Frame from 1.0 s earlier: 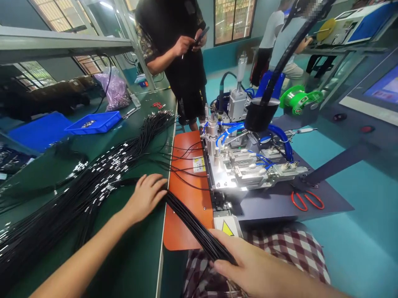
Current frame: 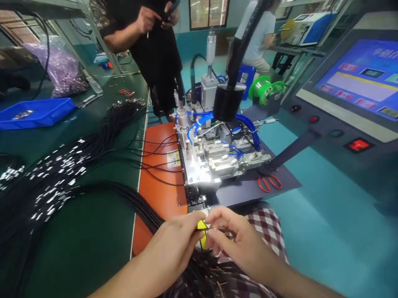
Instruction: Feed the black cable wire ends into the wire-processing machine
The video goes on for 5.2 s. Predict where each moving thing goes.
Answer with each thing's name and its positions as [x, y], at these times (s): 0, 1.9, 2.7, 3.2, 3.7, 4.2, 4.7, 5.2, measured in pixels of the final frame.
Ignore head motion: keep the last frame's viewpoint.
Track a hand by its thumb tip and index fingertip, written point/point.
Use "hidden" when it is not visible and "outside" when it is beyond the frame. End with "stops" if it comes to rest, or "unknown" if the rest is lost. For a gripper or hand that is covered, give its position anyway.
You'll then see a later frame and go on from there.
black cable with stripped end: [196, 230] [191, 224] [191, 206] [201, 203] [202, 209] [203, 210] [200, 205] [200, 201]
left hand: [198, 233]/[205, 225] [203, 222]/[208, 226] [203, 204]/[206, 207] [210, 202]/[216, 213] [212, 210]/[211, 230] [210, 207]/[218, 216] [208, 203]/[211, 216] [212, 200]/[209, 203]

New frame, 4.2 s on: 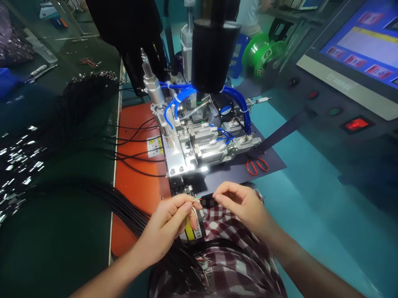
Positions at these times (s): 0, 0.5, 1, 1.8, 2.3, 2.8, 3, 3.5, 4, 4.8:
black cable with stripped end: [185, 204] [181, 201] [182, 196] [185, 199] [185, 201] [184, 200] [184, 201] [183, 202] [182, 201] [179, 199]
left hand: [193, 201]/[203, 210] [191, 198]/[195, 211] [195, 194]/[193, 197] [197, 199]/[195, 198] [195, 198]/[191, 200] [195, 197]/[193, 199] [194, 198]/[192, 202] [194, 198]/[191, 203] [191, 197]/[190, 201] [186, 201]/[186, 203]
right hand: [216, 198]/[217, 202] [193, 197]/[196, 200] [194, 196]/[198, 204] [201, 194]/[200, 197] [197, 196]/[200, 202] [196, 197]/[199, 203] [195, 197]/[199, 204] [196, 198]/[196, 201] [195, 198]/[198, 206] [195, 192]/[200, 198]

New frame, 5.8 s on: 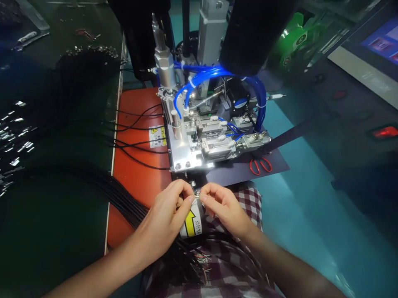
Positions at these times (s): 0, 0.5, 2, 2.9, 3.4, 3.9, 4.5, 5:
black cable with stripped end: [188, 196] [186, 191] [186, 185] stops
left hand: [195, 197]/[192, 199] [185, 195]/[192, 191] [180, 192]/[192, 185] [180, 192]/[192, 183] [179, 193]/[192, 184] stops
right hand: [199, 194]/[204, 201] [198, 187]/[202, 194] [197, 180]/[200, 185] stops

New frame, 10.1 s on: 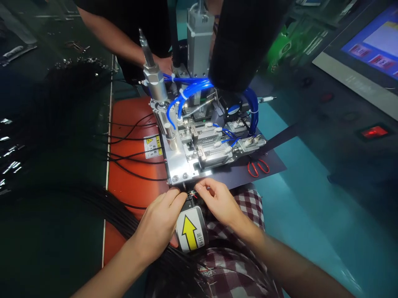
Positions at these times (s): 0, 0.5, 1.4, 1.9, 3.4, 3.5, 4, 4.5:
black cable with stripped end: [185, 195] [184, 195] [184, 196] [185, 196] [186, 194] [186, 194] [169, 199] [166, 200]
left hand: [174, 205]/[187, 198] [177, 205]/[188, 198] [178, 204]/[187, 204] [180, 204]/[187, 201] [176, 206]/[190, 196] [177, 207]/[190, 196] [163, 215]/[171, 200] [150, 228]/[162, 204]
right hand: [196, 187]/[198, 196] [191, 189]/[194, 195] [194, 187]/[196, 194] [195, 197]/[198, 203] [196, 184]/[198, 196] stops

